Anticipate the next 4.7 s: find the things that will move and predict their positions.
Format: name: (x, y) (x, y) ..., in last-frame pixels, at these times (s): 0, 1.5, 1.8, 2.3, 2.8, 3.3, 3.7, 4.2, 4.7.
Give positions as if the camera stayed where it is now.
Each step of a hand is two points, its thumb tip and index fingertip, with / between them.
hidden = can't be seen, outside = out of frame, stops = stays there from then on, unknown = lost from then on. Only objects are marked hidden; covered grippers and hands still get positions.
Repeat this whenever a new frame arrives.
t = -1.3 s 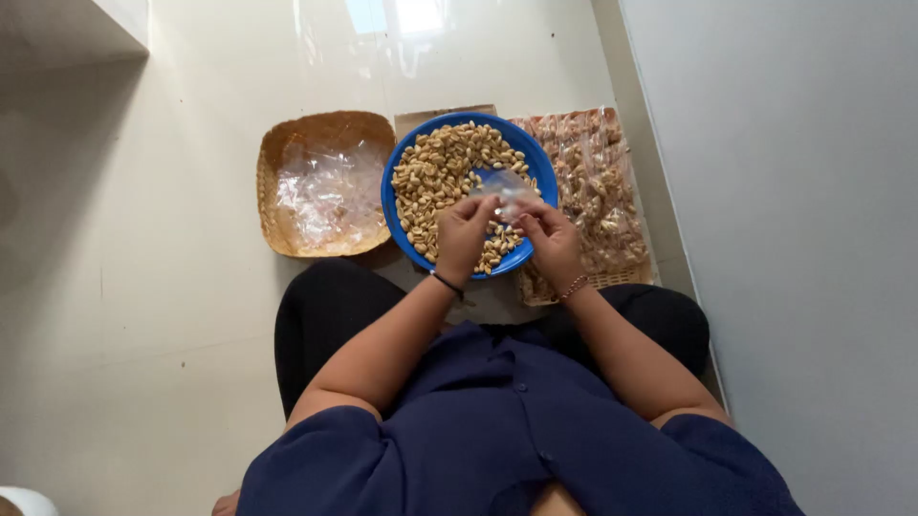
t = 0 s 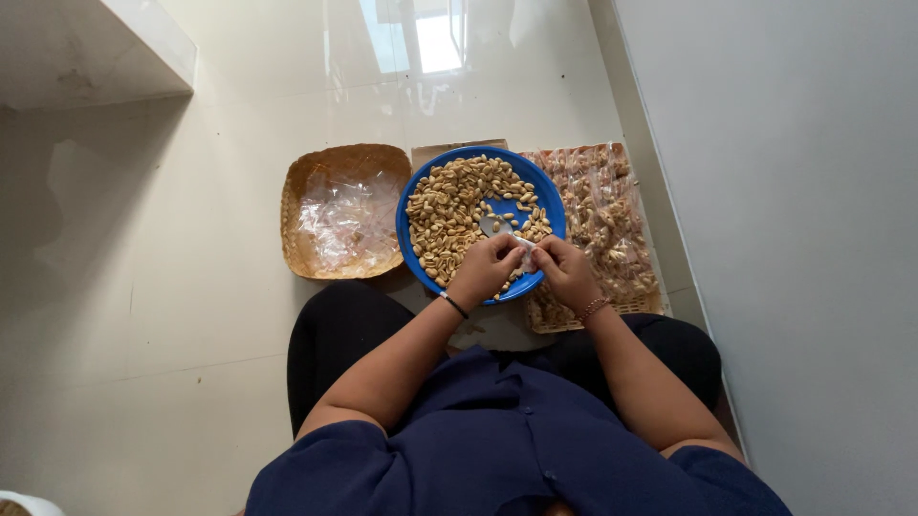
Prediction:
metal spoon: (516, 239) (529, 245) (530, 246) (519, 232) (543, 222) (539, 197) (520, 195) (515, 205) (535, 226)
small clear plastic bag: (525, 254) (475, 233) (439, 228) (445, 227) (458, 221) (485, 219) (488, 217) (487, 226) (477, 223)
left hand: (521, 250)/(524, 253) (492, 232)/(477, 230) (462, 216)/(452, 222) (470, 219)/(458, 221) (473, 219)/(459, 219) (496, 217)/(486, 220) (504, 214)/(489, 217) (499, 219)/(486, 220) (483, 223)/(472, 217)
right hand: (536, 249)/(530, 258) (557, 238)/(570, 224) (561, 268)/(567, 255) (544, 219)/(538, 220) (611, 197)/(589, 216) (593, 150)/(577, 180) (537, 164)/(539, 185) (535, 189)/(535, 203) (556, 217)/(563, 229)

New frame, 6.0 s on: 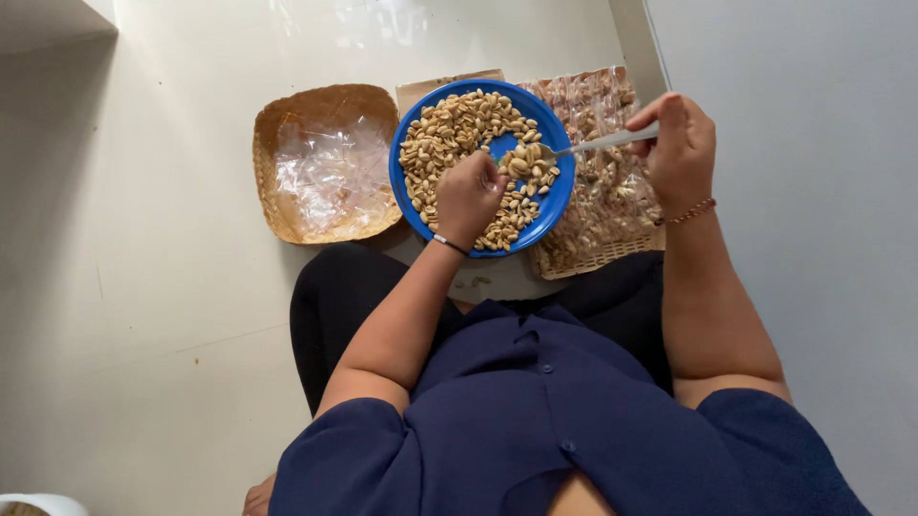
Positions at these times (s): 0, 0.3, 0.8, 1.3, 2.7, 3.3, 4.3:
metal spoon: (574, 149) (553, 145) (530, 166) (533, 168) (558, 165) (558, 165) (568, 188)
small clear plastic bag: (495, 178) (494, 174) (486, 174) (484, 176) (489, 177) (488, 177) (522, 195)
left hand: (509, 179)/(494, 179) (501, 169)/(489, 181) (500, 176)/(491, 170) (495, 179)/(488, 167) (494, 185)/(482, 175) (495, 182)/(483, 172) (528, 189)/(539, 180)
right hand: (674, 90)/(627, 126) (603, 103)/(584, 130) (556, 148)/(553, 163) (575, 173)/(563, 172) (624, 129)/(591, 154) (640, 128)/(603, 150) (522, 209)/(515, 178)

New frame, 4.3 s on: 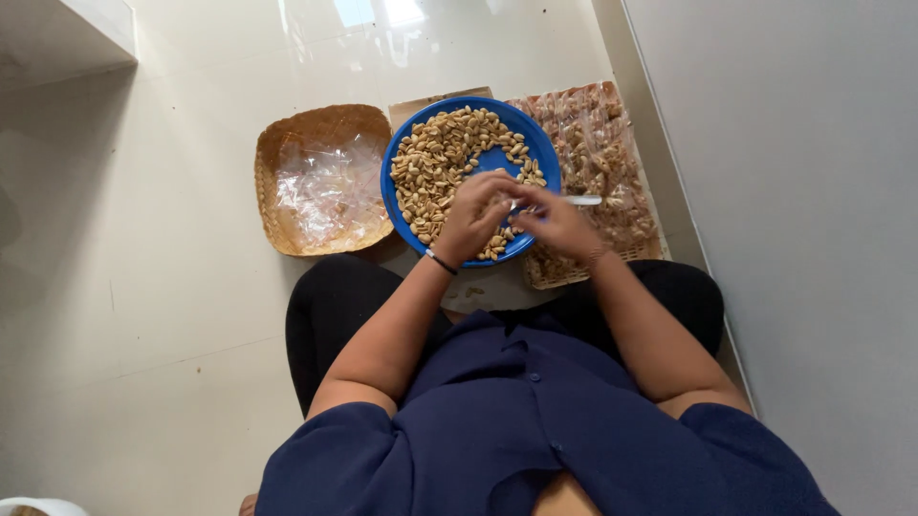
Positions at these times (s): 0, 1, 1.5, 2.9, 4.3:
small clear plastic bag: (508, 205) (503, 187) (503, 191) (501, 194) (511, 190)
left hand: (511, 199)/(522, 190) (509, 191)/(508, 179) (501, 192)/(502, 189) (499, 192)/(499, 187) (512, 205)/(505, 193)
right hand: (510, 219)/(502, 189) (510, 191)/(514, 180) (509, 188)/(514, 185) (504, 201)/(505, 193) (532, 176)/(529, 175)

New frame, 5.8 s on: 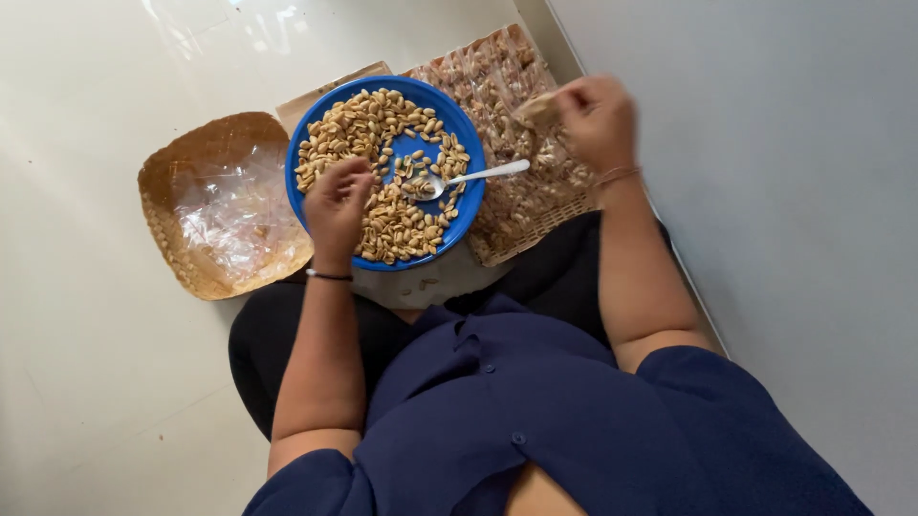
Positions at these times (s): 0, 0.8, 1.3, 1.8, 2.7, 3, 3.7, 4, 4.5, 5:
small clear plastic bag: hidden hidden hidden hidden (212, 186) (325, 156) (422, 180) (422, 182) (425, 189) (422, 193)
left hand: (372, 176)/(368, 164) (282, 203)/(256, 195) (277, 228)/(269, 212) (274, 219)/(278, 212) (217, 184)/(209, 182) (342, 153)/(334, 159) (423, 176)/(415, 180) (415, 183)/(411, 177) (432, 202)/(425, 148) (431, 193)/(427, 179)
right hand: (560, 92)/(559, 104) (561, 124)/(563, 133) (570, 113)/(572, 116) (575, 111)/(575, 114) (630, 82)/(623, 87) (437, 159)/(441, 154) (432, 176)/(435, 183) (432, 189)/(424, 188) (433, 192)/(425, 186) (434, 196)/(418, 189)

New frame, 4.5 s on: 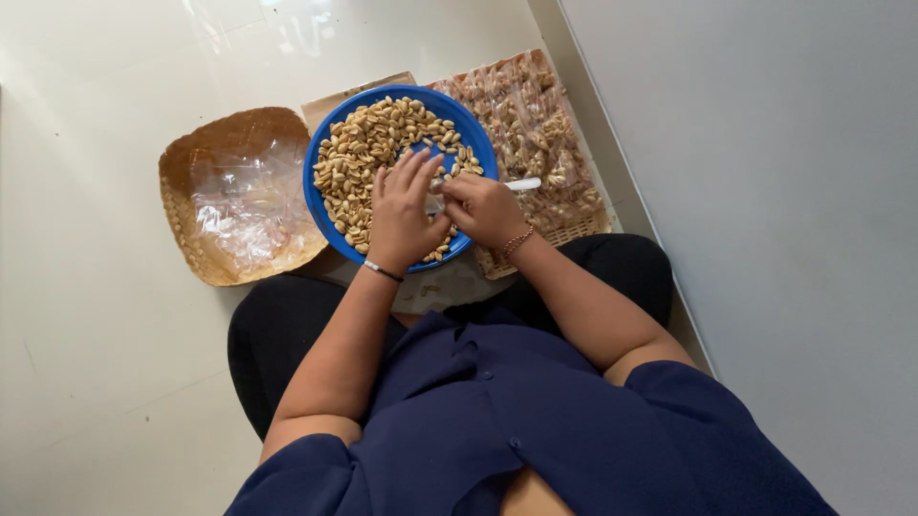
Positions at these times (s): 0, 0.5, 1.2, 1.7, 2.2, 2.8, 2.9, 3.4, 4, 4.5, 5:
metal spoon: (491, 189) (491, 189) (478, 174) (445, 138) (454, 120) (492, 146) (493, 146) (459, 156) (440, 167) (432, 174) (425, 183)
small clear plastic bag: (438, 196) (435, 200) (361, 182) (353, 179) (363, 177) (393, 183) (401, 184) (409, 189) (416, 192) stops
left hand: (443, 210)/(442, 157) (443, 201)/(440, 187) (378, 165)/(371, 171) (369, 168)/(363, 166) (384, 162)/(373, 167) (408, 179)/(395, 183) (410, 179)/(399, 186) (419, 184)/(407, 190) (421, 193)/(412, 185) (429, 200)/(415, 183) (435, 196)/(416, 183)
right hand: (445, 200)/(438, 194) (446, 204)/(431, 196) (515, 155)/(516, 153) (477, 126)/(470, 125) (491, 102)/(479, 106) (541, 116)/(529, 124) (552, 107)/(537, 120) (497, 112)/(487, 129) (459, 130)/(456, 143) (448, 145)/(448, 156) (429, 167)/(427, 178)

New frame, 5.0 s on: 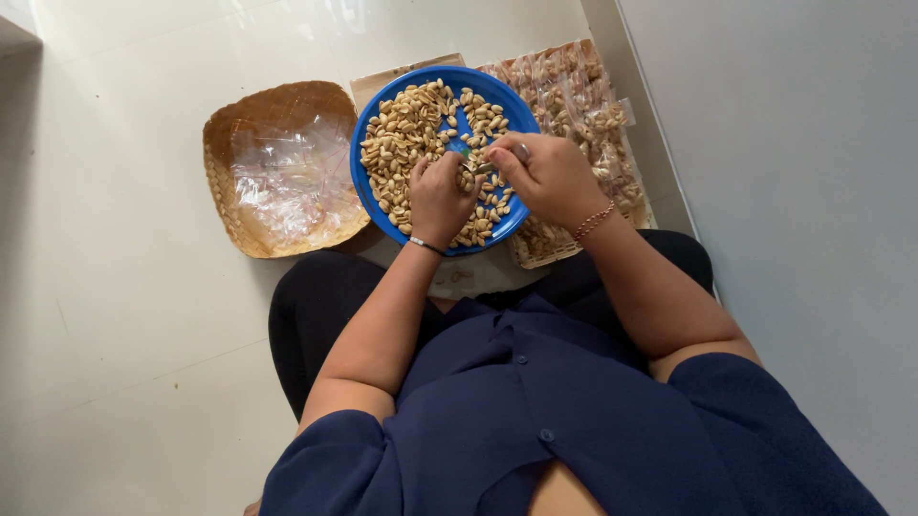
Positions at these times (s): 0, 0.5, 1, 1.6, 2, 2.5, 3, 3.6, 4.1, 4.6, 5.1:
metal spoon: (488, 165) (484, 172) (484, 168) (493, 165) (532, 145) (557, 164) (514, 189) (534, 164) (559, 139) (532, 144) (504, 161)
small clear plastic bag: (468, 178) (469, 182) (468, 178) (462, 174) (460, 172) (452, 172) (454, 171) (445, 170) (461, 170) (466, 169) (471, 178)
left hand: (481, 181)/(465, 166) (486, 183)/(470, 169) (489, 182)/(469, 159) (469, 180)/(462, 163) (469, 173)/(460, 167) (465, 167)/(451, 166) (469, 168)/(454, 167) (461, 161)/(446, 160) (471, 167)/(458, 173) (474, 172)/(461, 177) (468, 183)/(467, 168)
right hand: (499, 148)/(493, 159) (494, 155)/(491, 167) (496, 152)/(489, 160) (506, 154)/(500, 157) (568, 120)/(552, 137) (576, 130)/(579, 153) (533, 165)/(518, 179) (574, 138)/(555, 149) (618, 105)/(591, 123) (571, 114)/(553, 133) (520, 144)/(511, 152)

